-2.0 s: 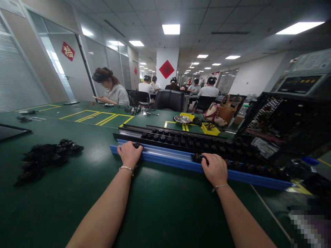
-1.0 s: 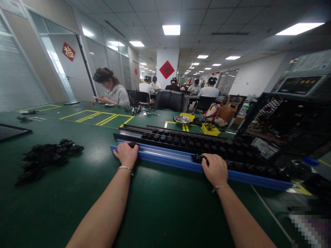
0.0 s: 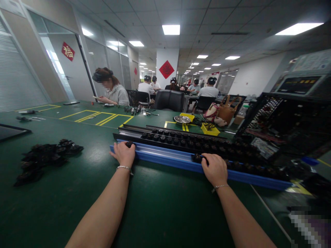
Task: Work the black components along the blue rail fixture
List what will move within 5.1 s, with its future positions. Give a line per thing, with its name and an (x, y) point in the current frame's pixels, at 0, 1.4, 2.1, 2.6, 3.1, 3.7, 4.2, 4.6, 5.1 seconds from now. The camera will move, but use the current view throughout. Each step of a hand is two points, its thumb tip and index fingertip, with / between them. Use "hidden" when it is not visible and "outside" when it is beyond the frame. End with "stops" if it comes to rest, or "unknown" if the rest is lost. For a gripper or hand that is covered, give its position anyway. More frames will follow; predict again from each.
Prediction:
black plastic fan component: (128, 145) (124, 144) (121, 143) (119, 142) (117, 142) (115, 142) (110, 141) (89, 140) (77, 144)
left hand: (131, 145)/(128, 143) (127, 143)/(124, 142) (125, 143)/(120, 141) (123, 142)/(118, 141) (121, 142)/(117, 141) (119, 141)/(115, 140) (115, 141)/(110, 140) (94, 141)/(87, 139) (77, 145)/(75, 144)

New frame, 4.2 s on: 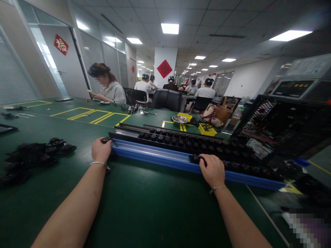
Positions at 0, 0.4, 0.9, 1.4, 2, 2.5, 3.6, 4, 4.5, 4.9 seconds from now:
black plastic fan component: (105, 141) (83, 140) (69, 143) (66, 142) (74, 142) stops
black plastic fan component: (195, 159) (195, 159) (195, 159) (195, 159) (195, 159) (196, 158) (186, 156) (184, 156) (183, 155) (182, 155)
left hand: (111, 140)/(105, 139) (88, 140)/(80, 138) (70, 144)/(67, 144) (73, 140)/(67, 134) (177, 152)/(177, 140) (197, 162)/(196, 155) (188, 159)/(187, 153) (186, 158)/(185, 154) (184, 158)/(183, 154) (183, 157)/(182, 154)

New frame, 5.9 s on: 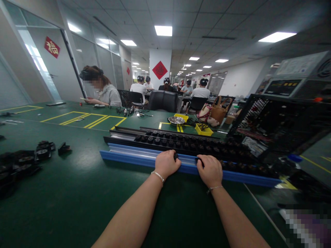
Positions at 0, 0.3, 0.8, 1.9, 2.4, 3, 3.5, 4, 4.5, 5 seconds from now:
black plastic fan component: (175, 156) (170, 155) (168, 155) (163, 154) (160, 153) (158, 153) (156, 154) (154, 154) (152, 153) (148, 153)
left hand: (176, 159)/(175, 154) (172, 158)/(171, 153) (170, 158)/(169, 153) (165, 157)/(164, 152) (162, 156)/(161, 151) (160, 156)/(160, 151) (158, 155)/(158, 150) (156, 155)/(156, 150) (154, 155)/(154, 149) (150, 154)/(151, 147)

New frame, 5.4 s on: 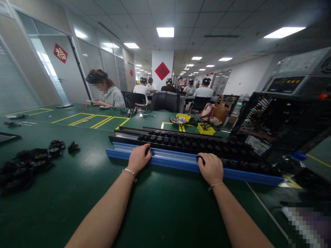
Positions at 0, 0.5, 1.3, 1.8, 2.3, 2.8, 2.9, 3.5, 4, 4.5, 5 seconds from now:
black plastic fan component: (147, 150) (145, 149) (143, 149) (142, 148) (141, 148) (141, 148) (141, 148) (138, 148) (136, 148) (134, 147) (133, 147)
left hand: (149, 151)/(150, 145) (147, 151)/(148, 144) (144, 151)/(145, 144) (143, 150)/(144, 144) (146, 149)/(141, 144) stops

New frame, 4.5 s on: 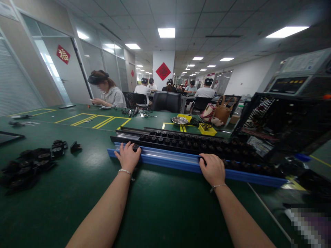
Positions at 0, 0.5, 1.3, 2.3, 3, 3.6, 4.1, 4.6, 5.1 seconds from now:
black plastic fan component: (136, 147) (134, 148) (130, 147) (126, 147) (124, 147) (122, 147) (120, 147) (119, 146) (116, 146)
left hand: (138, 148)/(135, 145) (136, 147)/(134, 145) (132, 147)/(129, 145) (130, 147)/(124, 145) (128, 146)/(123, 145) (126, 146)/(121, 145) (124, 146)/(120, 144) (123, 146)/(118, 144) (121, 145)/(116, 144)

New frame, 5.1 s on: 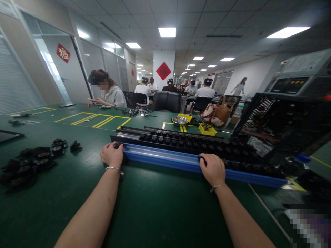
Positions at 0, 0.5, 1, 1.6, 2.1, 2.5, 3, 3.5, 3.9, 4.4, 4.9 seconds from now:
black plastic fan component: (116, 145) (114, 144) (112, 144) (111, 144) (103, 144) (95, 145) (68, 152) (66, 153) (63, 154) stops
black plastic fan component: (203, 160) (203, 160) (203, 160) (203, 160) (203, 160) (203, 160) (203, 160) (206, 160) (205, 160) (200, 159) (196, 159)
right hand: (202, 159)/(200, 156) (202, 159)/(200, 156) (202, 159)/(200, 156) (202, 159)/(200, 156) (202, 159)/(200, 156) (202, 159)/(200, 156) (202, 159)/(200, 156) (206, 162)/(206, 154) (209, 163)/(205, 157) (204, 162)/(202, 155) (200, 161)/(199, 161)

